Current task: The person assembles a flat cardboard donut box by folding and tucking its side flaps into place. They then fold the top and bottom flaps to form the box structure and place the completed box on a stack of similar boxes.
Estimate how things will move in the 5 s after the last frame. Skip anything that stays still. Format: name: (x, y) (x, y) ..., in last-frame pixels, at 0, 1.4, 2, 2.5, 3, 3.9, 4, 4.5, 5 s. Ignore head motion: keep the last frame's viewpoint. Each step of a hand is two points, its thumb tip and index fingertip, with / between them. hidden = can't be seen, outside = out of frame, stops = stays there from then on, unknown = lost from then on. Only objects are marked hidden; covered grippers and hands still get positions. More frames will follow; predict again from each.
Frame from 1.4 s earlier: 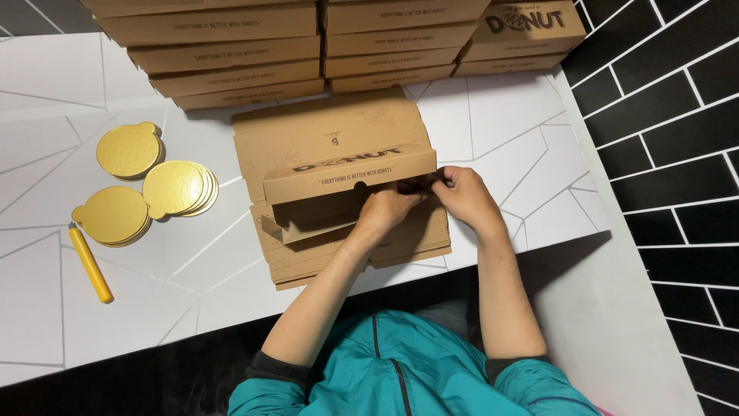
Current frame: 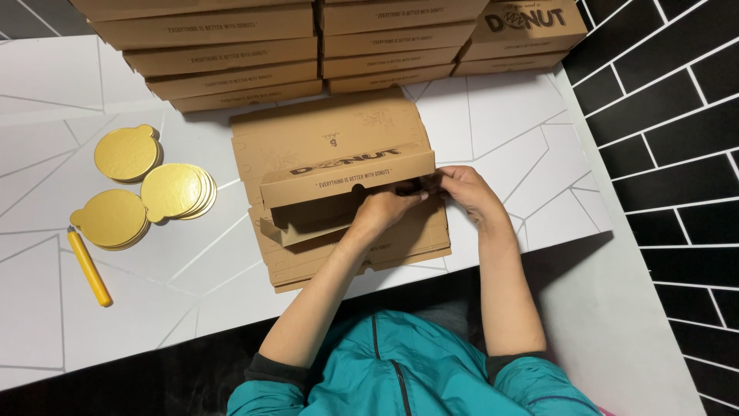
left hand: (438, 192)/(410, 195) (420, 187)/(410, 174) (423, 189)/(409, 186) (411, 203)/(404, 198) (235, 227)/(224, 213) (255, 206)/(256, 197) (253, 200)/(254, 198) (268, 207)/(273, 207) (266, 214)/(267, 209)
right hand: (422, 176)/(420, 182) (423, 178)/(423, 184) (427, 186)/(424, 183) (437, 202)/(434, 200) (409, 210)/(420, 216) (279, 243)/(282, 231) (280, 247)/(282, 234) (277, 222)/(303, 224) (281, 221)/(303, 214)

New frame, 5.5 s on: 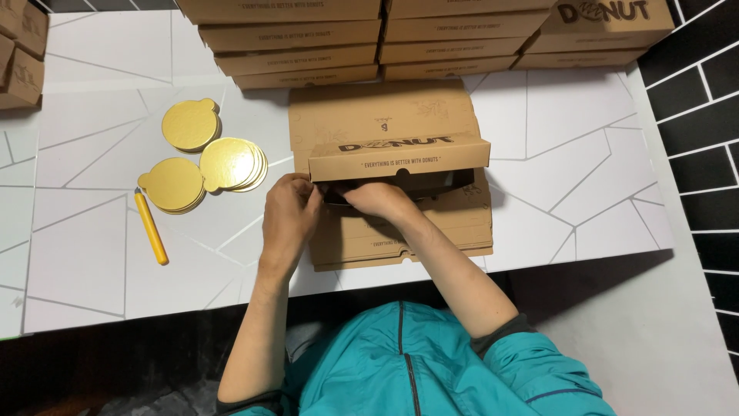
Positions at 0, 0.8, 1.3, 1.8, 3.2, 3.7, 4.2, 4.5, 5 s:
left hand: (316, 188)/(316, 192) (314, 181)/(315, 188) (318, 180)/(316, 180) (313, 179)/(321, 187) (320, 186)/(323, 189) (317, 186)/(319, 190) (322, 194)/(326, 188) (324, 198)/(324, 183) (324, 201)/(317, 185)
right hand: (331, 198)/(354, 198) (317, 184)/(337, 182) (314, 194)/(330, 186) (321, 198)/(333, 188) (327, 198)/(355, 196) (324, 197)/(352, 209) (325, 192)/(349, 210) (329, 195)/(337, 213) (335, 198)/(332, 185)

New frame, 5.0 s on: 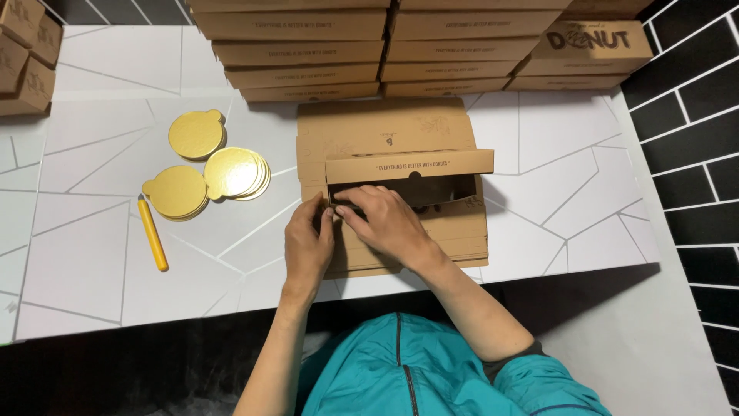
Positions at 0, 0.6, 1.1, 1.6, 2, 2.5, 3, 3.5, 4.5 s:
left hand: (328, 210)/(320, 195) (328, 190)/(319, 146) (313, 183)/(323, 146) (315, 199)/(330, 153) (330, 220)/(329, 165) (331, 219)/(334, 171) (335, 203)/(339, 181) (377, 214)/(371, 172) (340, 208)/(329, 174)
right hand: (340, 207)/(336, 195) (478, 184)/(489, 139) (500, 188)/(479, 136) (484, 199)/(468, 151) (477, 196)/(473, 167) (469, 207)/(470, 180) (461, 187)/(468, 180) (386, 224)/(373, 183) (422, 208)/(435, 165)

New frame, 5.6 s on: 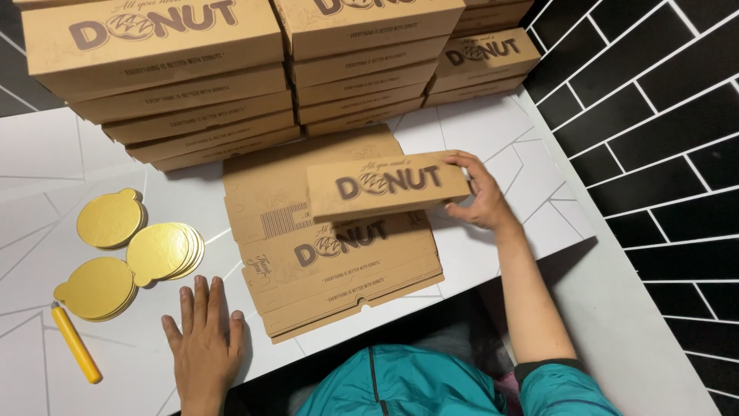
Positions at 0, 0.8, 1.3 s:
brown cardboard donut box: (388, 187) (530, 62) (496, 46)
right hand: (446, 208)/(447, 162) (578, 92)/(596, 48) (543, 65)/(548, 41)

